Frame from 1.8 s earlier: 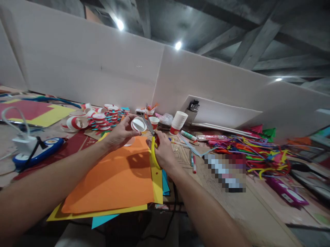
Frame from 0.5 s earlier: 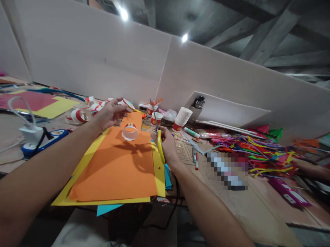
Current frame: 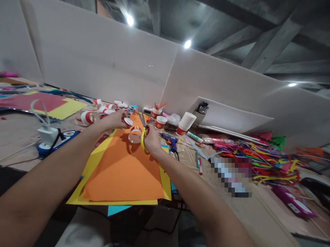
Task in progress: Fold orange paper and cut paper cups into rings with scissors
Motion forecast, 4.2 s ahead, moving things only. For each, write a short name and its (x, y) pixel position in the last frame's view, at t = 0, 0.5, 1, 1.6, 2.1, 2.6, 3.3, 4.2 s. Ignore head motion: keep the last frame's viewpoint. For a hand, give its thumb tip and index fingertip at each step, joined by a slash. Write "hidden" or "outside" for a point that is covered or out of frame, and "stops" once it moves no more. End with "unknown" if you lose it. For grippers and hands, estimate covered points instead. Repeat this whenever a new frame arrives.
yellow and red handled scissors: (144, 128) (162, 126) (165, 127) (169, 127) (172, 126) (184, 126) (162, 130) (157, 134)
round white paper cup base: (128, 121) (127, 130) (129, 130) (133, 132) stops
red and white bottomless paper cup: (136, 134) (150, 129) (155, 129) (155, 132) (157, 133) (150, 131) (148, 106) (148, 110)
left hand: (129, 128)/(126, 119) (130, 130)/(128, 128) (153, 130)/(151, 133) (155, 129)/(154, 133) (156, 133)/(156, 134) (151, 130)/(151, 130) (147, 111)/(145, 111) (145, 116)/(143, 115)
right hand: (143, 135)/(143, 128) (152, 132)/(156, 133) (156, 132)/(156, 135) (158, 131)/(163, 124) (160, 132)/(165, 126) (176, 121)/(176, 120) (155, 133)/(156, 133) (149, 139)/(153, 142)

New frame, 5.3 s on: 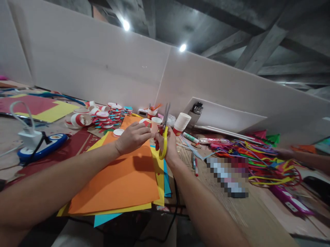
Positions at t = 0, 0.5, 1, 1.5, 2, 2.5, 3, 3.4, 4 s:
yellow and red handled scissors: (164, 128) (162, 128) (163, 127) (154, 131) stops
red and white bottomless paper cup: (150, 127) (149, 135) (141, 121) (138, 117) (138, 117) (137, 116) (136, 116) (137, 117) (134, 112)
left hand: (150, 137)/(154, 139) (152, 145)/(156, 123) (148, 130)/(143, 114) (144, 128)/(137, 109) (144, 128)/(138, 110) (144, 127)/(137, 109) (144, 127)/(136, 110) (144, 127)/(137, 110) (138, 120)/(134, 104)
right hand: (153, 131)/(159, 126) (157, 132)/(157, 127) (155, 130)/(156, 126) (151, 134)/(151, 130) (153, 136)/(152, 128) (153, 136)/(152, 131) (153, 135)/(154, 131) stops

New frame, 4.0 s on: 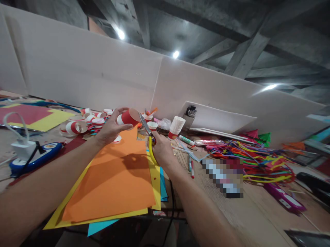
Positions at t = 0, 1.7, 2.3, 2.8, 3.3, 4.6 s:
yellow and red handled scissors: (151, 135) (152, 134) (169, 130) (161, 132) hidden (158, 132)
red and white bottomless paper cup: (128, 118) (133, 125) (134, 122) (133, 132) (140, 138) (144, 141)
left hand: (132, 125)/(128, 110) (133, 128)/(135, 118) (129, 118)/(139, 120) (130, 119)/(139, 130) (131, 123)/(143, 139) (143, 145)/(143, 144)
right hand: (150, 140)/(150, 136) (152, 139)/(152, 131) (161, 129)/(159, 129) (150, 136)/(152, 132) unknown

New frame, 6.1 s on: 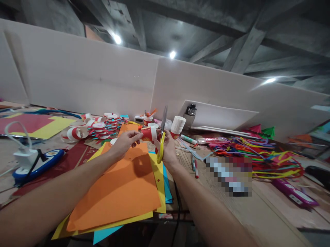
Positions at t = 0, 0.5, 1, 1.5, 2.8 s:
yellow and red handled scissors: (162, 132) (160, 133) (156, 136) (147, 144) (146, 144)
red and white bottomless paper cup: (150, 134) (148, 131) (134, 122) (129, 116) (133, 118)
left hand: (144, 133)/(141, 139) (144, 134)/(144, 138) (130, 124)/(129, 126) (125, 119)/(125, 122) (132, 124)/(131, 127)
right hand: (152, 138)/(158, 130) (152, 138)/(156, 130) (151, 139)/(150, 134) (142, 148)/(144, 148) (140, 149)/(142, 150)

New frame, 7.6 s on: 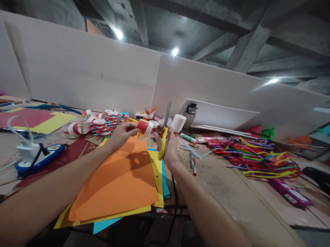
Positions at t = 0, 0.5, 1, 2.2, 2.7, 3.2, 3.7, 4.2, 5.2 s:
yellow and red handled scissors: (164, 129) (165, 133) hidden (161, 131) (158, 132) (165, 130) (165, 133) (155, 135) (146, 140)
red and white bottomless paper cup: (145, 128) (147, 128) (143, 132) (137, 126) (145, 136) (153, 130) (151, 131) (135, 117) (136, 118)
left hand: (139, 130)/(138, 130) (145, 135)/(143, 123) (146, 137)/(146, 130) (139, 128)/(138, 127) (143, 141)/(147, 133) (144, 134)/(142, 125) (148, 135)/(148, 135) (133, 122)/(133, 123) (134, 122)/(134, 124)

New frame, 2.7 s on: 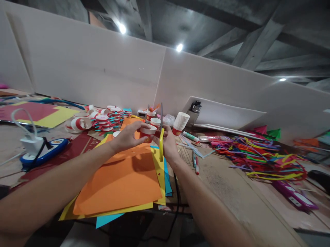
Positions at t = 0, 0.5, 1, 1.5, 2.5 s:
yellow and red handled scissors: (161, 129) (169, 127) (169, 130) (158, 132) (149, 136)
red and white bottomless paper cup: (147, 133) (156, 127) (154, 127) (138, 113) (139, 114)
left hand: (146, 137)/(150, 129) (147, 131)/(145, 122) (151, 132)/(150, 132) (136, 118)/(136, 119) (137, 118)/(137, 120)
right hand: (150, 134)/(157, 124) (157, 128)/(164, 124) (160, 126)/(162, 125) (152, 132)/(155, 135) (143, 140)/(147, 146)

